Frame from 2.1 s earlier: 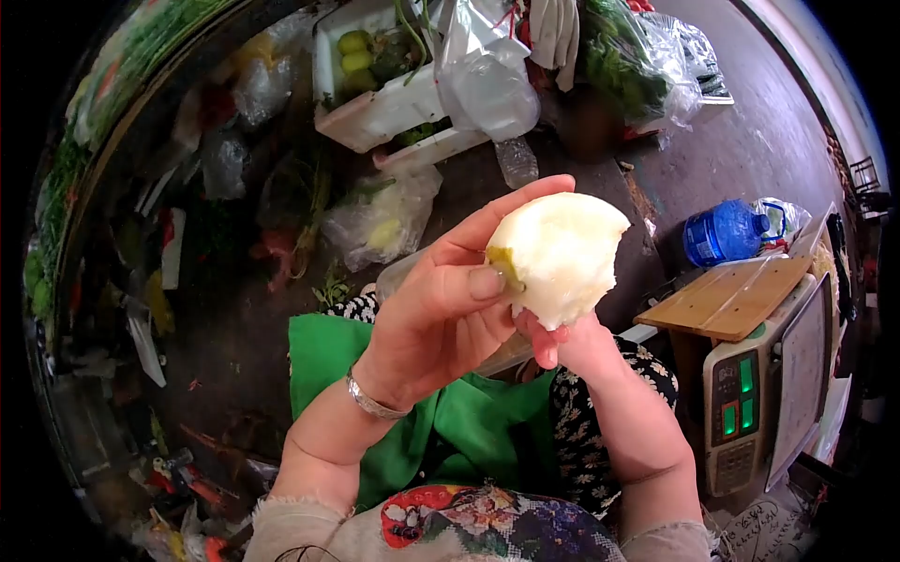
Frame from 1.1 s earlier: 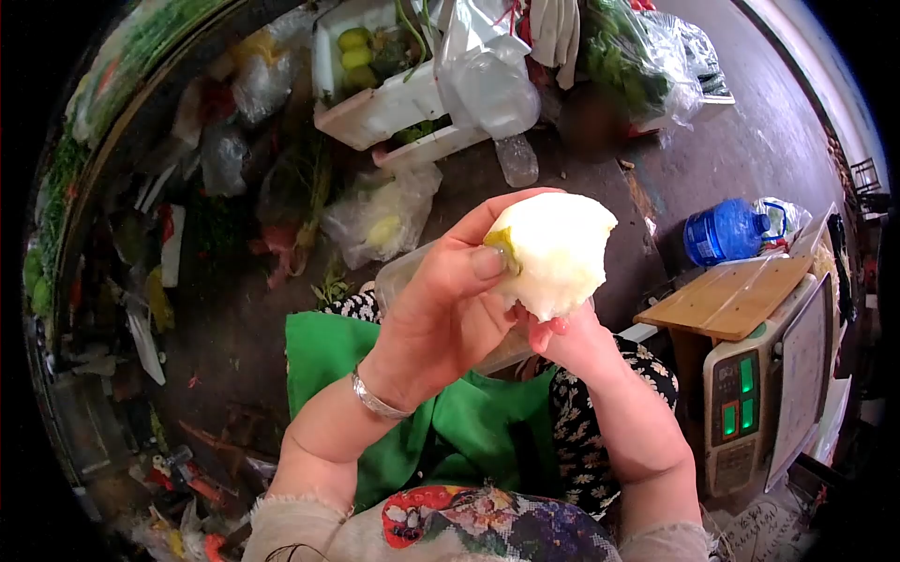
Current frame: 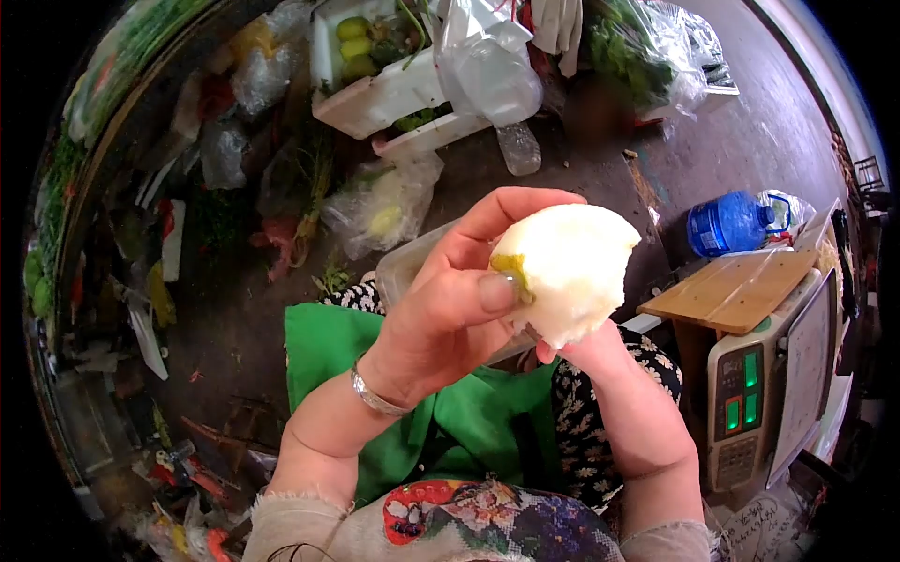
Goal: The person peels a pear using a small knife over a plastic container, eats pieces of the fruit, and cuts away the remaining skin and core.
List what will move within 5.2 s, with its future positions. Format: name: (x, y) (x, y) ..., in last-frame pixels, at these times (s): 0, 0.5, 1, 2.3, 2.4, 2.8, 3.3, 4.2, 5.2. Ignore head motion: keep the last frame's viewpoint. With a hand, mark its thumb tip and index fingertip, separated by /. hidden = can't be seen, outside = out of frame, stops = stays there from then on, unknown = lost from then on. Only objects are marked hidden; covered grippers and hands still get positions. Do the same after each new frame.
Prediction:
partly peeled pear: (568, 270) (570, 278) (569, 283) (566, 287) (564, 291) (565, 436) (573, 517) (579, 276) (587, 251)
left hand: (528, 279)/(576, 201) (535, 296)/(573, 209) (524, 297)/(570, 204) (544, 331)/(574, 209) (552, 344)/(560, 200) (501, 550)/(615, 305) outside (563, 346)/(569, 183) (580, 339)/(557, 158)
right hand: (499, 320)/(496, 264) (495, 310)/(487, 268) (499, 292)/(477, 271) (517, 273)/(501, 258) (496, 293)/(485, 269) (482, 289)/(502, 278) (486, 276)/(504, 267) (489, 294)/(497, 268) (489, 296)/(483, 250)

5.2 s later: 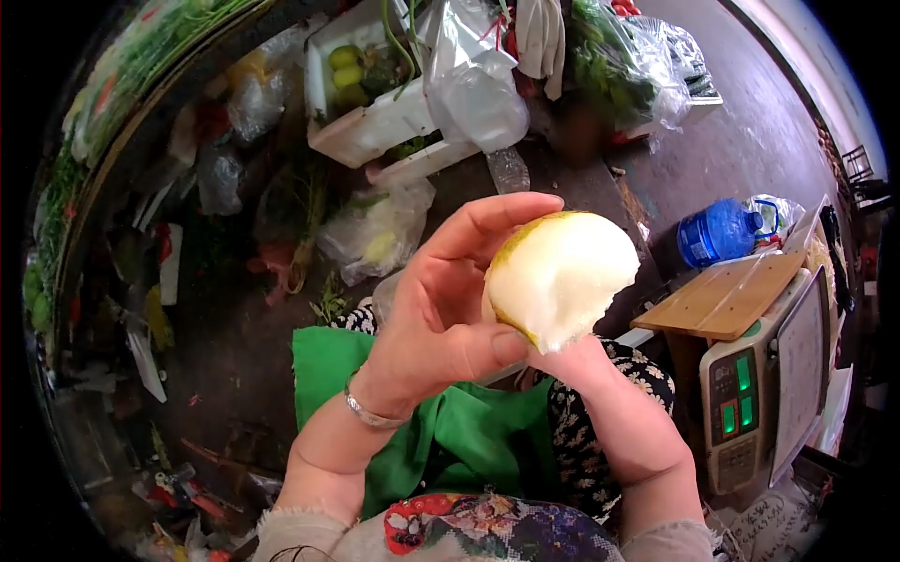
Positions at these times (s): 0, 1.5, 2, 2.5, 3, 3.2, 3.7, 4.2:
partly peeled pear: (561, 277) (538, 257) (540, 259) (528, 262) (537, 321) (531, 363) (550, 449) (553, 508)
left hand: (550, 353)/(535, 191) (467, 242)/(556, 195) (469, 265)/(544, 200) (426, 231)/(554, 208) (423, 297)/(588, 259) (428, 355)/(611, 295) (431, 464)/(644, 390) (460, 550)/(613, 520)
right hand: (481, 319)/(474, 276) (488, 318)/(480, 265) (490, 309)/(484, 266) (479, 318)/(474, 267) (470, 338)/(459, 296) (458, 351)/(450, 313) (487, 296)/(502, 282) (476, 301)/(493, 291)

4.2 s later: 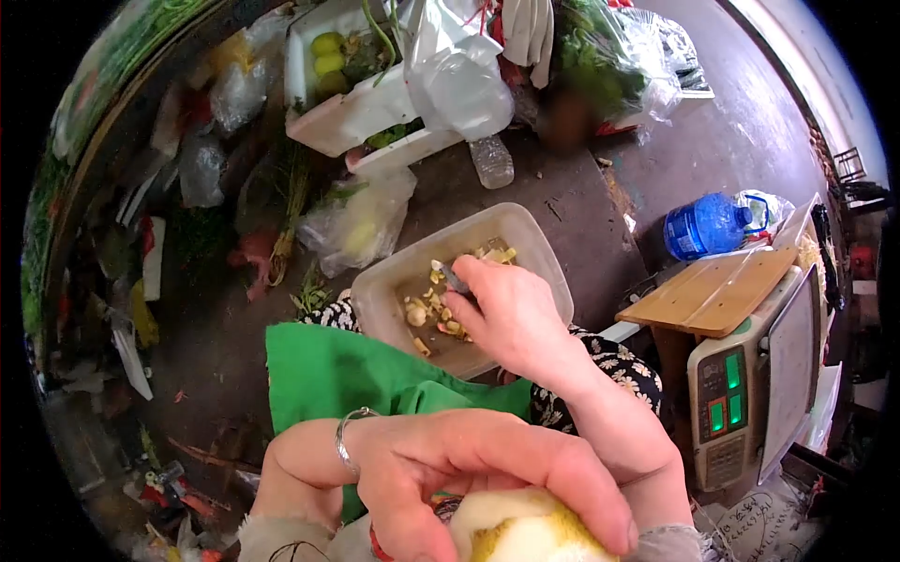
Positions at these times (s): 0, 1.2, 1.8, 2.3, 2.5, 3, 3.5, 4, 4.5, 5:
partly peeled pear: (532, 531) (535, 318) (498, 254) (452, 231) (459, 235) (472, 247) (496, 254) (507, 255) (498, 260) (466, 240)
small metal peeler knife: (453, 280) hidden hidden (584, 182) (568, 192) (518, 220) (537, 205) (549, 201) (555, 195) (516, 208)
left hand: outside/(597, 540) (389, 267)/(574, 250) (415, 228)/(499, 180) (464, 278)/(448, 169) (474, 276)/(466, 188) (483, 284)/(480, 201) (507, 294)/(477, 205) (511, 291)/(490, 225) (477, 300)/(480, 237) (458, 266)/(455, 219)
right hand: (453, 296)/(471, 286) (465, 309)/(452, 274) (476, 289)/(486, 242) (567, 188)/(567, 170) (560, 201)/(555, 179) (504, 231)/(498, 191) (521, 210)/(509, 194) (540, 204)/(534, 195) (560, 191)/(549, 186) (504, 217)/(491, 183)

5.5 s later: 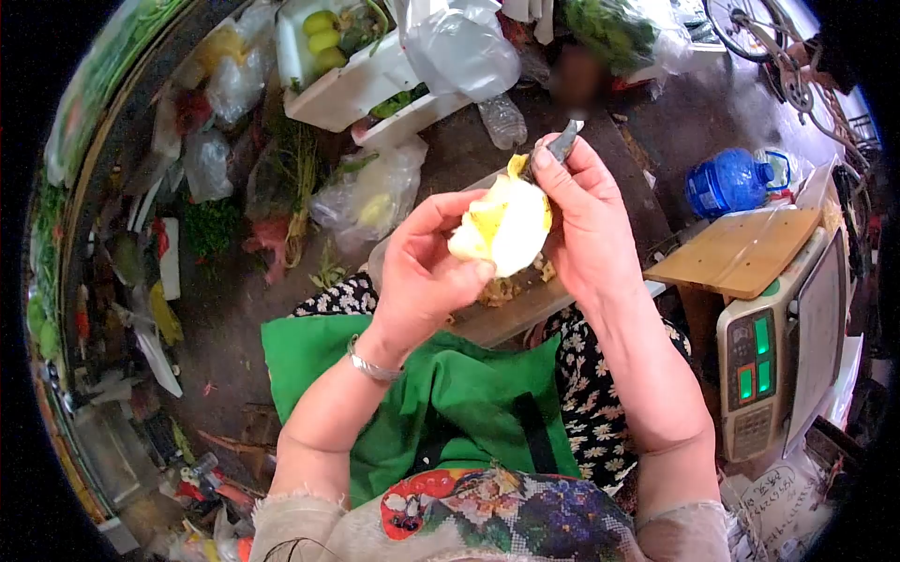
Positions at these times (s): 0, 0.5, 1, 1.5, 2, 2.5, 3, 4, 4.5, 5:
partly peeled pear: (503, 225) (461, 201) (465, 205) (506, 245) (508, 232) (503, 236) (496, 231) (493, 201) (474, 197) (484, 222)
small metal peeler knife: (554, 149) (562, 153) (561, 150) (549, 153) (564, 153) (563, 153) (550, 161) (576, 151) (519, 174) (527, 168)
left hand: (495, 261)/(484, 191) (439, 249)/(439, 163) (446, 254)/(452, 170) (481, 292)/(486, 202) (482, 273)/(494, 196) (473, 271)/(487, 193) (456, 262)/(483, 189) (468, 234)/(476, 169) (486, 235)/(473, 182) (498, 240)/(476, 193)
right hand: (549, 148)/(541, 137) (559, 155)/(534, 142) (548, 153)/(535, 135) (542, 163)/(529, 158) (562, 148)/(550, 141) (559, 150)/(550, 145) (558, 153)/(544, 149) (588, 135)/(567, 133) (498, 190)/(498, 156) (510, 176)/(510, 172)

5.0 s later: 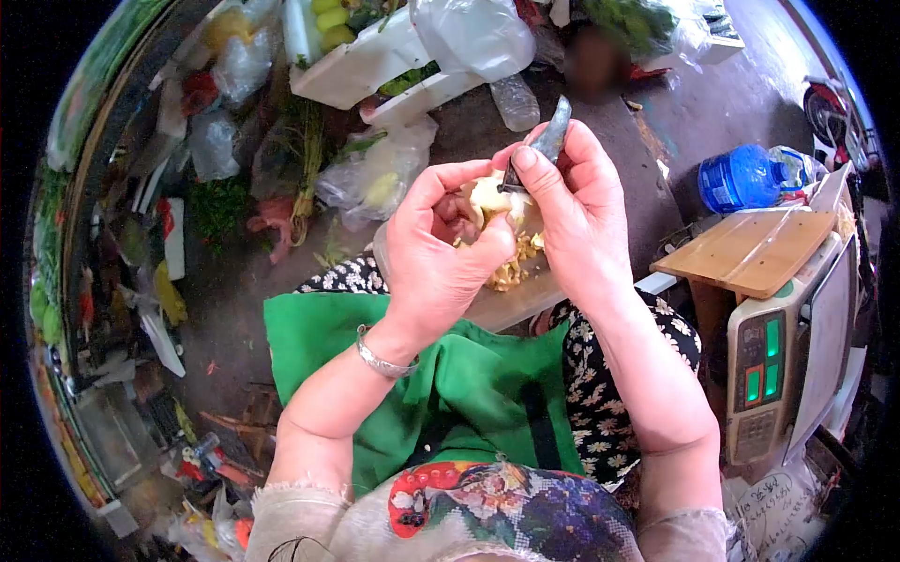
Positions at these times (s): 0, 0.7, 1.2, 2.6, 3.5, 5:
partly peeled pear: (495, 201) (496, 189) (508, 193) (441, 163) outside (423, 101)
small metal peeler knife: (543, 145) (551, 137) (560, 136) hidden (478, 200) (451, 229)
left hand: (509, 221)/(487, 170) (490, 202)/(482, 161) (490, 202)/(488, 166) (332, 171)/(432, 112) outside (355, 133)/(403, 78)
right hand: (524, 152)/(524, 149) (533, 141)/(523, 137) (551, 131)/(538, 127) (509, 161)/(507, 159) (464, 224)/(465, 224) (464, 239)/(446, 208)

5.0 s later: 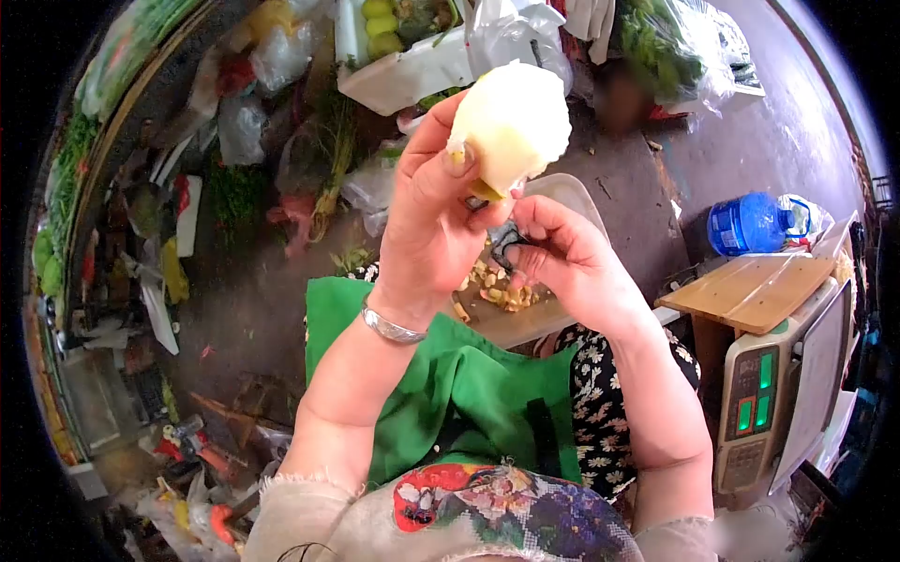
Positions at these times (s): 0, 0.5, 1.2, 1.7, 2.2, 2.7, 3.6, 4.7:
partly peeled pear: (512, 128) (509, 129) (477, 105) (416, 83) (430, 88) (431, 88) (441, 91) (520, 136)
small metal peeler knife: (503, 242) (493, 226) (486, 215) (478, 216) (489, 223) (490, 229) (488, 229) (520, 260)
left hand: (457, 143)/(490, 103) (488, 164)/(469, 86) (441, 128)/(441, 84) (356, 93)/(426, 71) (353, 107)/(449, 73) (369, 98)/(451, 75) (377, 96)/(452, 77) (476, 138)/(506, 104)
right hand: (514, 252)/(501, 222) (521, 239)/(524, 204) (538, 239)/(530, 210) (521, 247)/(515, 224) (519, 245)/(507, 235) (519, 247)/(513, 241) (541, 238)/(537, 227) (532, 274)/(525, 262)

